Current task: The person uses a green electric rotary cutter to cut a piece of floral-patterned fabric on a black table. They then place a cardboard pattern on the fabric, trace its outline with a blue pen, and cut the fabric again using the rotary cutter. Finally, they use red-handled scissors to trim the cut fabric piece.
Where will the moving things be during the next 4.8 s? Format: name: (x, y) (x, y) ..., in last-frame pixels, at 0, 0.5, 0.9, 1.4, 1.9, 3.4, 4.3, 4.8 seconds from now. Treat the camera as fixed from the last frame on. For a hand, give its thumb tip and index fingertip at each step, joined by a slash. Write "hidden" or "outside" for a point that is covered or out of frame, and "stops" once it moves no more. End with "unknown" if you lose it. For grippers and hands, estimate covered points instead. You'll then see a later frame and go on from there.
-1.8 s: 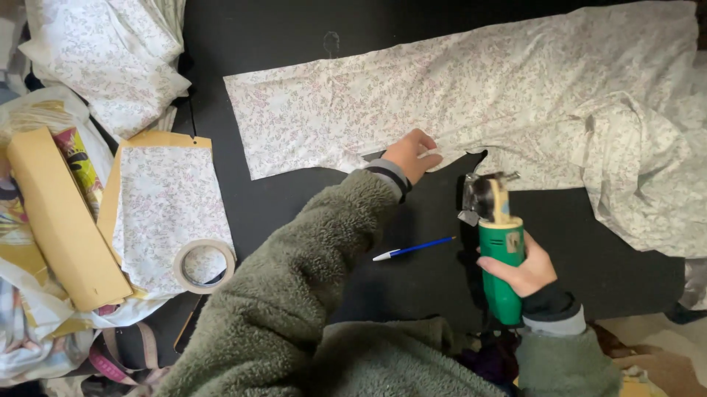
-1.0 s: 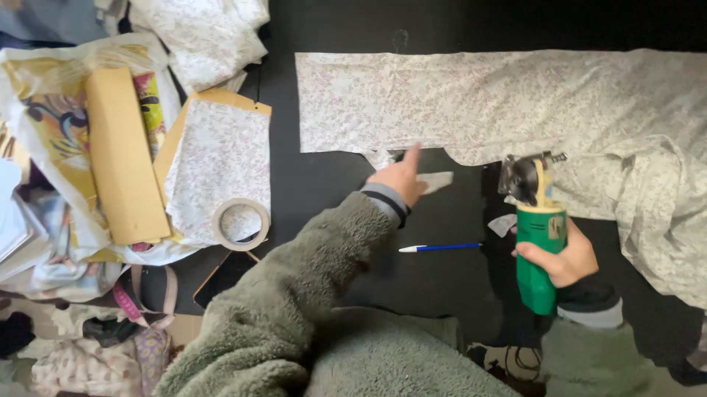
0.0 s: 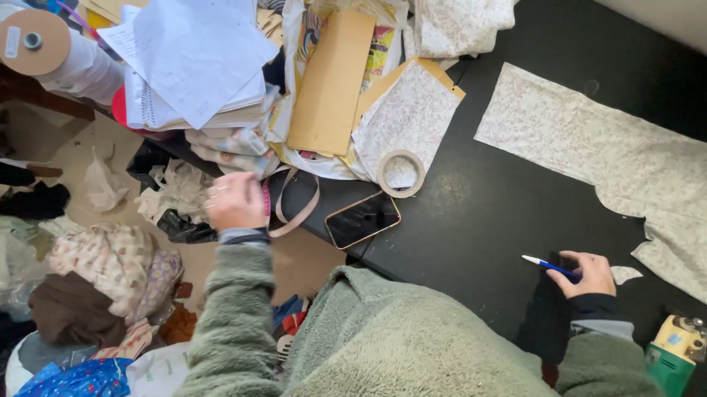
blue pen with white cap: (552, 267) (554, 267) (562, 251) (555, 253) stops
cardboard pattern marked M BD: (331, 83) (325, 72) (292, 71) (285, 74) (284, 69) (293, 53) (278, 53) (287, 55)
cardboard patterns marked L: hidden hidden (322, 86) (322, 86) (322, 86) (307, 53) (308, 77) (330, 75)
left hand: (253, 180)/(250, 177) (324, 130)/(314, 110) (263, 105)/(258, 97) (268, 114)/(259, 109) (269, 115)/(257, 111) (290, 108)/(288, 94) (280, 114)/(272, 117) (257, 95)/(249, 67)
right hand: (550, 272)/(565, 255) (556, 274)/(563, 270) (564, 263)/(572, 261) (557, 265)/(565, 262) (551, 264)/(559, 258) (539, 257)/(549, 254) stops

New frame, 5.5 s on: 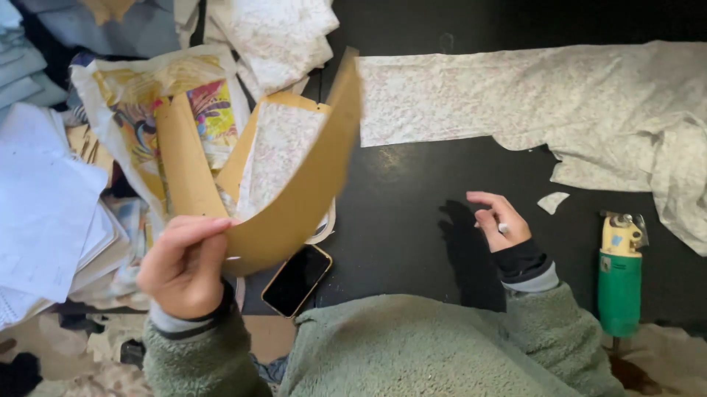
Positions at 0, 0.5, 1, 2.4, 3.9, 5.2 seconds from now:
blue pen with white cap: (500, 228) (532, 218) (527, 213) (655, 168) (599, 92) (586, 96)
long floral fabric piece: (563, 105) (563, 105) (563, 105) (594, 76) (557, 140) (558, 96)
cardboard pattern marked M BD: (309, 187) (440, 221) (436, 202) (471, 182) stops
left hand: (219, 223)/(218, 215) (365, 206)/(356, 182) (360, 214)/(356, 198) (383, 78)/(376, 79) (306, 153)/(290, 152) (303, 155)/(300, 129)
right hand: (476, 210)/(470, 199) (505, 217)/(508, 209) (502, 209)/(506, 202) (643, 169)/(654, 162) (594, 103)/(602, 97) (577, 108)/(587, 105)

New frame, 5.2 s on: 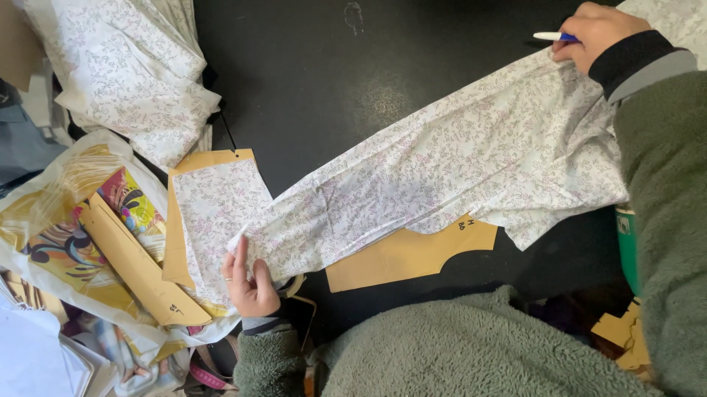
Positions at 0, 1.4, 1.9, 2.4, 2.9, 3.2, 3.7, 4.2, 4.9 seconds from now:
blue pen with white cap: (563, 37) (522, 139) (481, 129) (624, 95) (612, 44) (666, 41) (632, 67) (633, 93) (636, 17)
long floral fabric piece: (497, 149) (564, 128) (602, 125) (603, 144) (579, 129) (591, 120) (607, 128) (607, 128) (596, 130)
left hand: (259, 263)/(243, 242) (483, 214)/(450, 135) (416, 188)/(428, 168) (434, 154)/(419, 129) (421, 119)/(409, 122) (429, 121)/(423, 123) (428, 122)/(438, 111) (499, 194)/(506, 121) (492, 171)/(488, 114)
right hand: (555, 57)/(568, 48) (507, 109)/(471, 133) (453, 133)/(476, 140) (597, 92)/(612, 90) (586, 52)/(595, 56) (629, 53)/(648, 59) (610, 64)/(632, 61) (605, 110)/(628, 105) (606, 36)/(621, 22)

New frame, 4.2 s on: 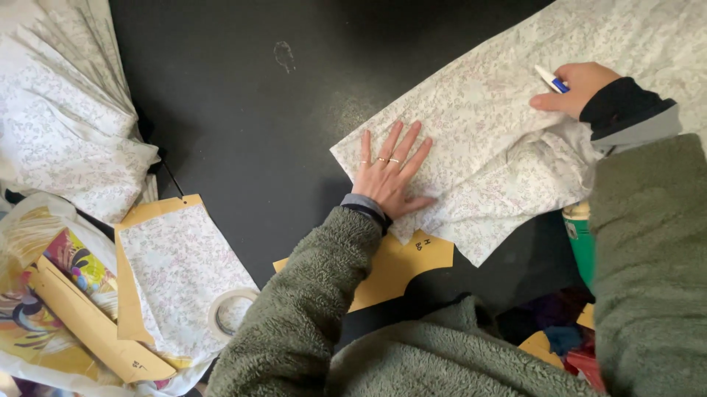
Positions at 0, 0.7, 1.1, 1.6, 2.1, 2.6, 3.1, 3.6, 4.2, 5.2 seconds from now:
blue pen with white cap: (557, 84) (536, 16) (484, 88) (480, 201) (497, 272) (490, 153) (480, 130) (482, 132) (491, 131) (584, 112)
long floral fabric piece: (519, 127) (504, 132) (497, 149) (525, 143) stops
cardboard pattern marked M BD: (384, 271) (384, 271) (384, 271) (370, 271) (402, 328) (444, 127) (432, 117) (435, 116) (433, 111) (423, 98)
left hand: (437, 202)/(429, 133) (427, 182)/(409, 130) (432, 197)/(408, 131) (351, 266)/(332, 238) (331, 317)/(321, 307) (357, 144)/(356, 126) (336, 140)/(335, 131) (338, 140)/(335, 131) (341, 138)/(335, 130) (457, 114)/(503, 65)
right hand: (534, 104)/(557, 95) (514, 37)/(524, 23) (458, 64)/(451, 69) (464, 207)/(453, 206) (486, 301)/(462, 279) (472, 134)/(477, 132) (459, 134)/(473, 106) (460, 136)/(502, 103) (468, 130)/(489, 103) (608, 94)/(581, 99)

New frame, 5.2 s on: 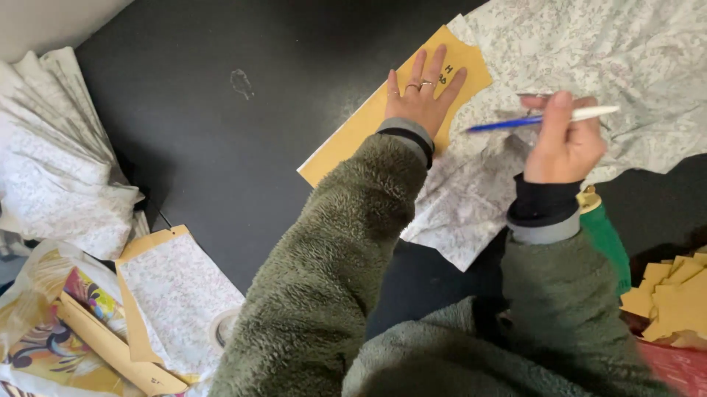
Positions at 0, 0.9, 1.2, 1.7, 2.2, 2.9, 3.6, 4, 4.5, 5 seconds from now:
blue pen with white cap: (541, 118) (508, 57) (531, 75) (523, 98) (527, 121) (443, 183) (378, 198) (438, 140) (562, 89) (517, 52)
cardboard pattern marked M BD: (381, 119) (382, 121) (382, 121) (382, 121) (382, 121) (382, 121) (382, 121) (382, 121) (390, 127) (370, 168)
left hand: (423, 127)/(461, 72) (448, 117)/(470, 64) (435, 122)/(468, 67) (433, 123)/(470, 67) (432, 129)/(473, 72) (434, 125)/(476, 87) (349, 211)/(370, 167) (357, 205)/(375, 162) (411, 169)/(405, 105) (410, 185)/(395, 122)
right hand: (561, 99)/(538, 104) (507, 55)/(505, 48) (527, 64)/(522, 64) (517, 99)/(518, 86) (522, 123)/(521, 116) (439, 184)/(440, 170) (368, 206)/(368, 202) (429, 144)/(427, 145) (532, 84)/(544, 84) (492, 45)/(494, 38)

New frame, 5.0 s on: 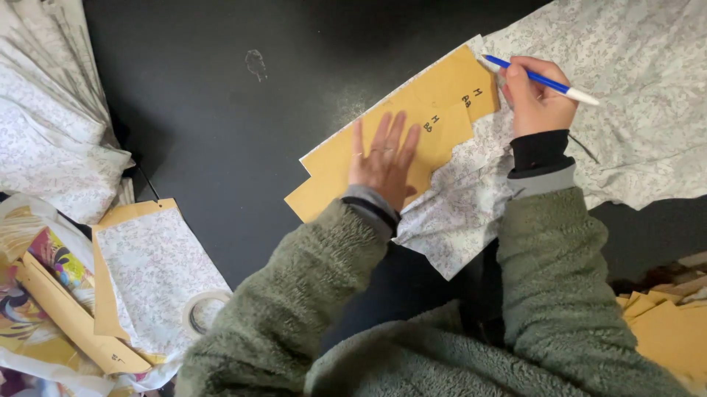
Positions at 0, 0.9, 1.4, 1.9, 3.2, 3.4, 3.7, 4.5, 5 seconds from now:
blue pen with white cap: (540, 79) (592, 103) (583, 201) (504, 120) (499, 127) (518, 92) (520, 88) (561, 94) (501, 104)
cardboard pattern marked M BD: (381, 171) (389, 168) (381, 169) (388, 172) (389, 163) (412, 142) (411, 141) (411, 141) (389, 145)
cardboard pattern marked M BB: (414, 99) (414, 99) (414, 99) (406, 121) (308, 126) stops
left hand: (418, 193)/(413, 129) (432, 159)/(433, 84) (381, 170)/(371, 102) (383, 176)/(354, 125) (349, 144)/(348, 134) (388, 118)/(387, 105) (392, 122)/(391, 106) (397, 126)/(412, 104) (459, 156)/(453, 96)
right hand: (517, 69)/(519, 62) (565, 79)/(558, 92) (575, 186)/(555, 200) (484, 111)/(489, 102) (505, 106)/(484, 109) (490, 103)/(506, 98) (488, 105)/(510, 94) (555, 80)/(547, 83) (481, 97)/(482, 87)

